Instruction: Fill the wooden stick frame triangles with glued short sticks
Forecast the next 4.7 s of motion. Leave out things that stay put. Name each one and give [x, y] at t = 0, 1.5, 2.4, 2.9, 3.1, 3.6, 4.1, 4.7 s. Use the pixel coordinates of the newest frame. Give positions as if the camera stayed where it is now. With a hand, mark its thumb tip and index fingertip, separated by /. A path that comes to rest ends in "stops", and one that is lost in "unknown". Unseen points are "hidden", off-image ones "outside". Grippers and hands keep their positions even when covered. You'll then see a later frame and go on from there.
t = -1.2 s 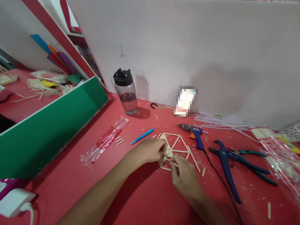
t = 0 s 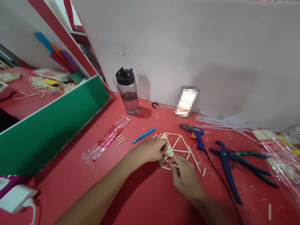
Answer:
thin wooden stick: [174, 164] [172, 163] [174, 162] [174, 161] [175, 164] [181, 159] [176, 160] [177, 160]
right hand: [174, 164]/[171, 167] [173, 163]/[170, 166] [174, 162]/[171, 165] [174, 162]/[171, 164] [173, 162]/[172, 166] [179, 157]/[178, 162] [174, 158]/[175, 163] [178, 158]/[174, 161]

